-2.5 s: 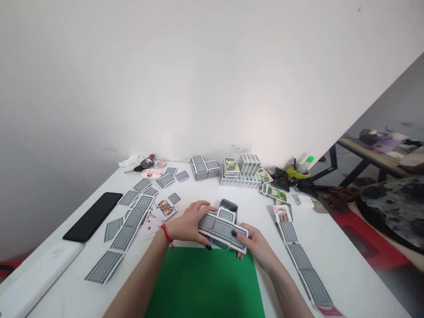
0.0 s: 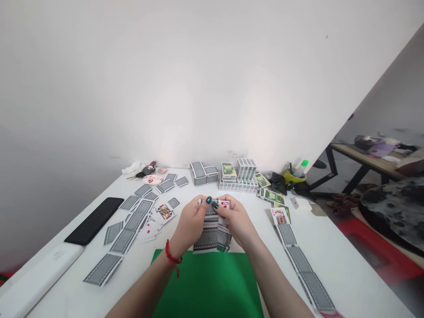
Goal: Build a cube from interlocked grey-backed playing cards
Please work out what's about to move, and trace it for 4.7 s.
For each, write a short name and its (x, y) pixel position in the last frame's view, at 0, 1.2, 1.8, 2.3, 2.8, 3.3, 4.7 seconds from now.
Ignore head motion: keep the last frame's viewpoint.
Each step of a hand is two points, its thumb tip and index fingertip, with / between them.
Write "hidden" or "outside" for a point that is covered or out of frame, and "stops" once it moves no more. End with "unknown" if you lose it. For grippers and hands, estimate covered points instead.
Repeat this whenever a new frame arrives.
interlocked grey-backed card strip: (212, 215) (214, 223) (214, 218) (218, 217) (216, 224) stops
left hand: (210, 198)/(213, 206) (212, 205)/(210, 214) (211, 198)/(226, 216) (221, 230)/(228, 206) (215, 235)/(227, 216) (214, 235)/(228, 220) unknown
right hand: (213, 204)/(216, 205) (221, 212)/(218, 215) (228, 201)/(225, 204) (228, 209)/(230, 209) (225, 222)/(231, 219) (225, 224)/(224, 211) (226, 225)/(225, 215)

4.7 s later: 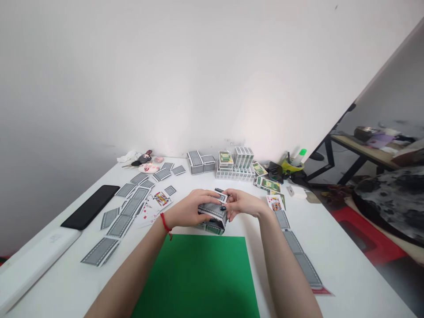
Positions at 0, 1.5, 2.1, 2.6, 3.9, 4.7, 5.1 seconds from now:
grey-backed court playing card: (161, 198) (161, 198) (161, 198) (161, 198) (159, 199) (202, 207) (208, 239)
right hand: (220, 209)/(220, 201) (228, 212)/(229, 211) (218, 212)/(227, 220) (217, 212)/(228, 218) (216, 202)/(215, 193) (212, 193)/(211, 194) (220, 196)/(219, 194)

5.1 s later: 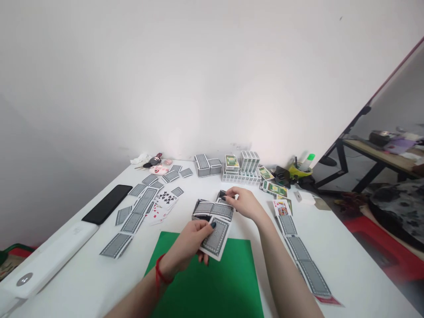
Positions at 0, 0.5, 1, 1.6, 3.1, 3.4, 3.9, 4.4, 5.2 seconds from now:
grey-backed court playing card: (215, 238) (215, 234) (214, 231) (211, 231) (215, 225) (217, 226) (216, 228) (221, 225) (220, 224)
left hand: (218, 224)/(212, 237) (214, 228)/(213, 237) (213, 226)/(215, 234) (210, 226)/(212, 234) (219, 221)/(217, 229) (221, 223)/(217, 233) (221, 223)/(225, 199) (216, 230)/(224, 226) (213, 233)/(223, 229)
right hand: (226, 198)/(225, 196) (223, 201)/(224, 196) (223, 201)/(224, 197) (223, 206)/(222, 203) (224, 208)/(227, 207) (224, 209)/(224, 207) (224, 209)/(226, 205) (223, 206)/(226, 204) (222, 205)/(224, 203)

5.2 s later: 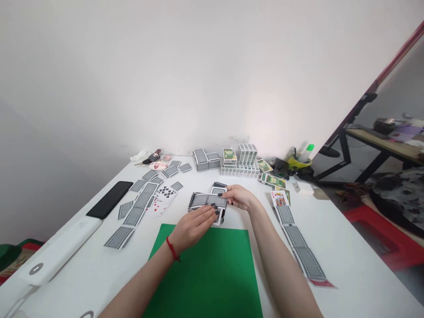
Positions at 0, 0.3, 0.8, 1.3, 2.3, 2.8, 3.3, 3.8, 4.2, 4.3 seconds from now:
interlocked grey-backed card strip: (209, 201) (209, 201) (213, 202) (214, 199) (216, 196) (214, 197) (217, 193) (218, 193) (214, 190) (212, 188)
grey-backed court playing card: (217, 215) (217, 216) (214, 215) (213, 211) (214, 206) (213, 208) (214, 203) (215, 198) (216, 194) (214, 194)
left hand: (210, 224)/(220, 219) (212, 228)/(221, 222) (218, 213)/(221, 199) (217, 206)/(222, 202) (217, 215)/(221, 188) (217, 208)/(221, 193) (217, 202)/(220, 197) (213, 199)/(220, 198) (198, 187)/(200, 196) (206, 188)/(208, 193)
right hand: (220, 197)/(222, 195) (219, 197)/(221, 195) (220, 196)/(222, 194) (220, 195)/(222, 194) (218, 192)/(223, 194) (218, 193)/(225, 195) (218, 192)/(225, 196) (218, 192)/(224, 196) (222, 187)/(227, 189) (221, 185)/(226, 188)

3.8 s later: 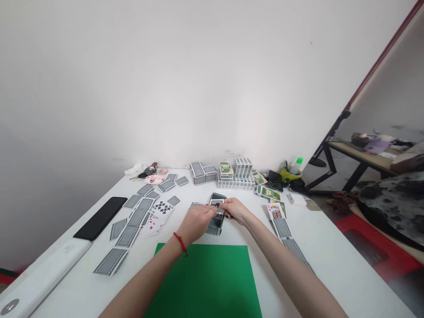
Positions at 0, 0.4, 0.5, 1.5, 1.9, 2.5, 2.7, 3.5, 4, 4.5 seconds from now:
interlocked grey-backed card strip: (217, 208) (213, 205) (212, 203) (209, 199) (210, 196) (214, 197) (213, 198) (220, 190) (218, 190) (215, 188)
grey-backed court playing card: (215, 214) (216, 209) (214, 210) (209, 214) (202, 211) (209, 209) (209, 209) (218, 201) (216, 202) (208, 202)
grey-backed spades playing card: (162, 208) (162, 208) (162, 208) (162, 208) (162, 208) (162, 208) (162, 208) (162, 208) (152, 192) (190, 190)
left hand: (212, 215)/(219, 213) (198, 203)/(200, 212) (206, 204)/(208, 208) (208, 205)/(207, 208) (205, 198)/(202, 205) (210, 196)/(209, 204) (210, 197)/(209, 203) (171, 211)/(164, 211) (157, 195)/(159, 198) (191, 192)/(192, 185)
right hand: (217, 207)/(224, 210) (221, 202)/(226, 204) (220, 200)/(225, 203) (216, 200)/(225, 205) (218, 207)/(220, 201) (222, 200)/(234, 214) (222, 201)/(236, 216) (232, 195)/(239, 199) (230, 196)/(236, 200) (225, 198)/(232, 206)

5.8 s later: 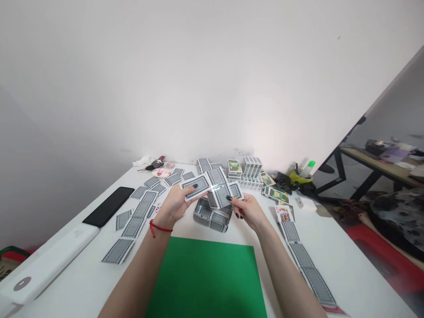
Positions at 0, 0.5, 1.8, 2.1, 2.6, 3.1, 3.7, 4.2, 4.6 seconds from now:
interlocked grey-backed card strip: (220, 186) (219, 188) (215, 191) (213, 193) (228, 212) (231, 218) (230, 229) (226, 223) (219, 187)
grey-backed court playing card: (213, 200) (212, 201) (208, 206) (206, 208) (212, 219) (219, 233) (238, 244) (214, 240) hidden
grey-backed spades playing card: (197, 185) (196, 186) (195, 188) (195, 191) (209, 202) (212, 203) (219, 211) (211, 210) hidden
left hand: (200, 188)/(197, 187) (197, 187)/(200, 179) (199, 187)/(201, 180) (203, 188)/(204, 183) (222, 198)/(224, 198) (222, 202)/(222, 201) (226, 206)/(221, 209) (213, 190)/(222, 197) (206, 186)/(205, 192)
right hand: (229, 198)/(237, 206) (229, 199)/(235, 206) (225, 202)/(233, 210) (224, 203)/(230, 210) (228, 200)/(226, 203) (227, 203)/(227, 206) unknown

